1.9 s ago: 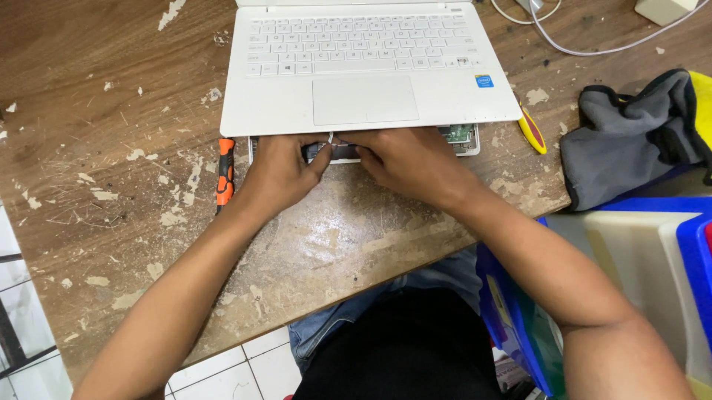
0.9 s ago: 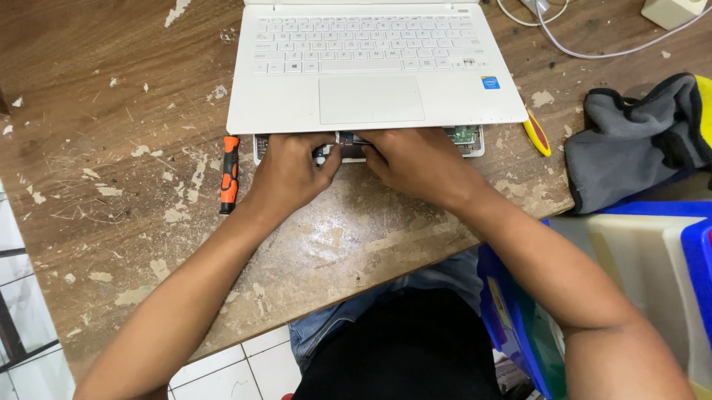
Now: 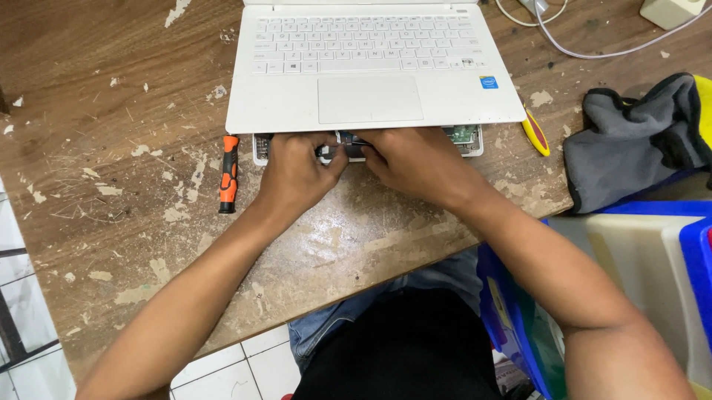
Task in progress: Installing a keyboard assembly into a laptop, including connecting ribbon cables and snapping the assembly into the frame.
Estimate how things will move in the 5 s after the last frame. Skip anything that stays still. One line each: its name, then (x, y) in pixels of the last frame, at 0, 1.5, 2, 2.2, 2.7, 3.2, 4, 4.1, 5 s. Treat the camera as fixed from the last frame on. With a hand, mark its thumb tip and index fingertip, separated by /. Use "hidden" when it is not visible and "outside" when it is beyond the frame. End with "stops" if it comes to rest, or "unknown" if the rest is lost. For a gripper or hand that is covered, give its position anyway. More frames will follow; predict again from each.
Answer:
white keyboard assembly: (368, 67) (370, 81) (367, 83) (367, 83) (359, 118) (311, 139) stops
white ASUS laptop: (362, 11) (362, 11) (362, 11) (373, 12) (343, 50) (270, 76) (262, 73) stops
left hand: (340, 158)/(339, 154) (313, 194)/(312, 178) (239, 52)/outside outside (222, 47)/(232, 38) (159, 77)/(174, 79) (189, 107)/(165, 95) (189, 110)/(168, 97) (183, 114)/(183, 114)
right hand: (366, 150)/(358, 137) (388, 190)/(380, 183) (461, 108)/(473, 87) (469, 109)/(483, 78) (460, 102)/(474, 72) (407, 103)/(425, 89) outside/(409, 30) outside/(406, 28) (382, 49)/(412, 61)

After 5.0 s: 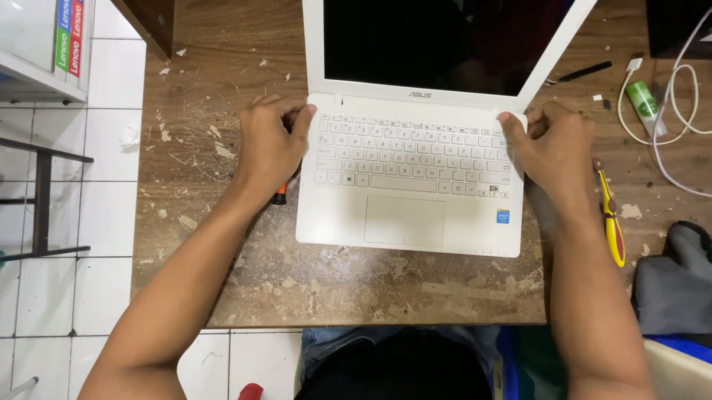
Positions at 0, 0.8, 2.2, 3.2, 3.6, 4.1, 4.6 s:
left hand: (315, 110)/(314, 110) (312, 107)/(316, 108) (318, 113)/(319, 97) (326, 127)/(350, 110) (339, 145)/(357, 112) (433, 168)/(408, 121) (486, 196)/(491, 123)
right hand: (503, 115)/(526, 135) (508, 108)/(525, 127) (511, 111)/(524, 126) (438, 143)/(426, 124) (472, 139)/(462, 128) (498, 135)/(484, 129) (509, 145)/(512, 129)

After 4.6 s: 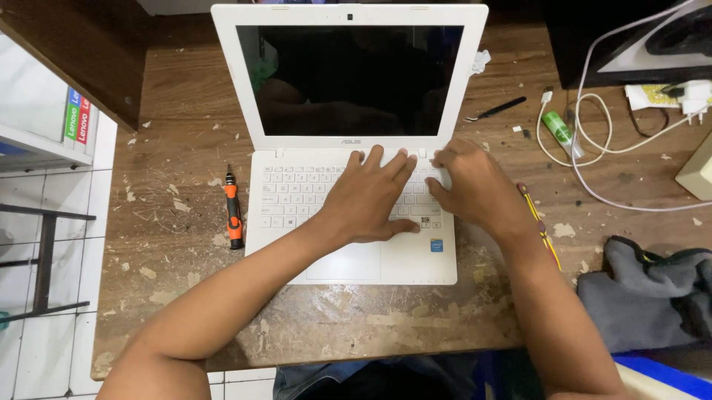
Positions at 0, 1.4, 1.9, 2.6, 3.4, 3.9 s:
white keyboard assembly: (350, 214) (347, 210) (346, 210) (345, 186) stops
white ASUS laptop: (352, 150) (354, 153) (351, 152) (349, 132) stops
left hand: (412, 229)/(411, 163) (450, 284)/(452, 237) (454, 277)/(451, 235) (439, 247)/(435, 243) (432, 246)/(433, 244) (368, 252)/(373, 222)
right hand: (435, 180)/(437, 165) (442, 179)/(444, 190) (443, 176)/(445, 188) (444, 217)/(452, 225) (448, 243)/(457, 254) (419, 226)/(412, 217)

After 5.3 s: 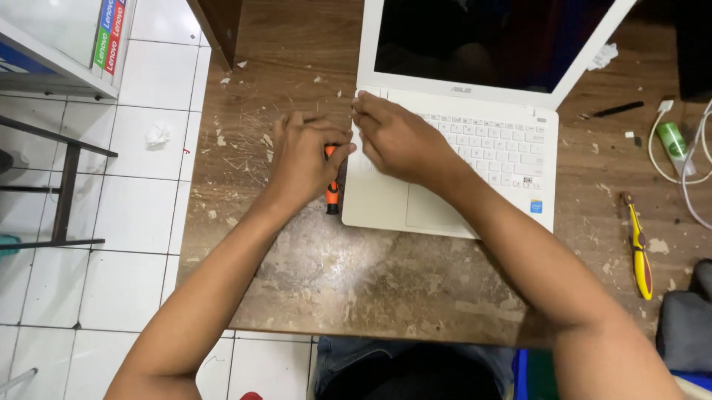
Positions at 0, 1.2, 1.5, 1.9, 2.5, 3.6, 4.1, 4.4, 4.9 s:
gray and yellow cloth: (686, 322) (686, 322) (686, 322) (686, 322) (686, 322) (686, 322) (686, 322) (686, 322) outside
left hand: (349, 150)/(350, 146) (342, 188)/(353, 167) (359, 223)/(360, 168) (380, 222)/(375, 209) (380, 218)/(378, 216) (400, 224)/(404, 226) (459, 245)/(471, 194) (470, 235)/(475, 192) (464, 235)/(476, 195)
right hand: (357, 133)/(356, 119) (346, 221)/(350, 180) (382, 239)/(380, 209) (396, 224)/(401, 218) (416, 230)/(417, 227) (501, 228)/(501, 233) (503, 234)/(502, 237) (535, 240)/(538, 243) (696, 318)/outside

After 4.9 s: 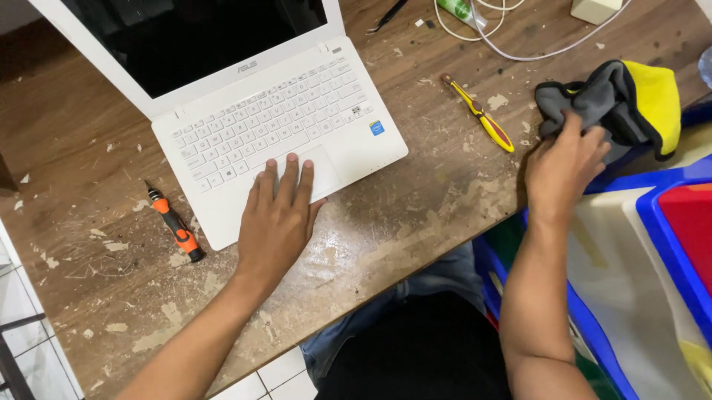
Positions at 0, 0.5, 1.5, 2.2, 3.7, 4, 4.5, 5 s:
white keyboard assembly: (278, 136) (278, 136) (276, 144) (273, 143) (271, 144) (268, 144) (263, 148) (269, 144)
white ASUS laptop: (253, 80) (253, 80) (242, 81) (244, 83) (242, 81) (234, 81) (232, 86) (242, 81)
gray and yellow cloth: (610, 111) (509, 112) (290, 113) (303, 168) (355, 106) (310, 95) (236, 154) (334, 157)
left hand: (324, 202)/(307, 163) (322, 201)/(303, 167) (236, 214)/(124, 136) (231, 237)/(174, 155) (227, 231)/(162, 154) (227, 235)/(160, 155) (174, 186)/(93, 147) (197, 185)/(178, 165)

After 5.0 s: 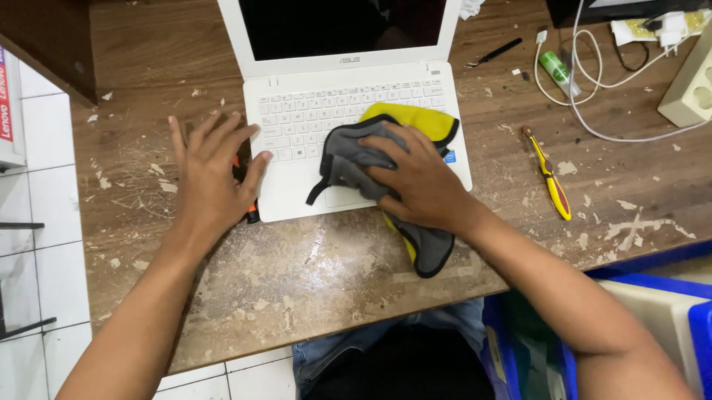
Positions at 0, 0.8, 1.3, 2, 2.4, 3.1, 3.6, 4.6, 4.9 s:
white keyboard assembly: (354, 139) (350, 137) (347, 138) (345, 138) (337, 138) (331, 153) stops
white ASUS laptop: (350, 73) (345, 73) (343, 70) (339, 74) (329, 73) (319, 89) stops
gray and yellow cloth: (394, 169) (503, 149) (337, 133) (424, 174) (541, 158) (594, 156) stops
small white plastic piece: (516, 71) (516, 71) (516, 71) (516, 71) (516, 71) (512, 75) (491, 86) (433, 98) (432, 90)
left hand: (270, 155)/(259, 130) (290, 171)/(286, 143) (270, 149)/(264, 110) (290, 162)/(277, 117) (304, 144)/(292, 103) (396, 145)/(380, 82) (398, 163)/(390, 99) (370, 161)/(348, 98) (368, 157)/(351, 106)
right hand: (375, 197)/(366, 175) (495, 138)/(491, 116) (314, 162)/(306, 132) (406, 200)/(405, 177) (533, 169)/(538, 137) (520, 79)/(527, 79) (498, 82)/(500, 84) (434, 98)/(436, 101) (434, 93)/(437, 93)

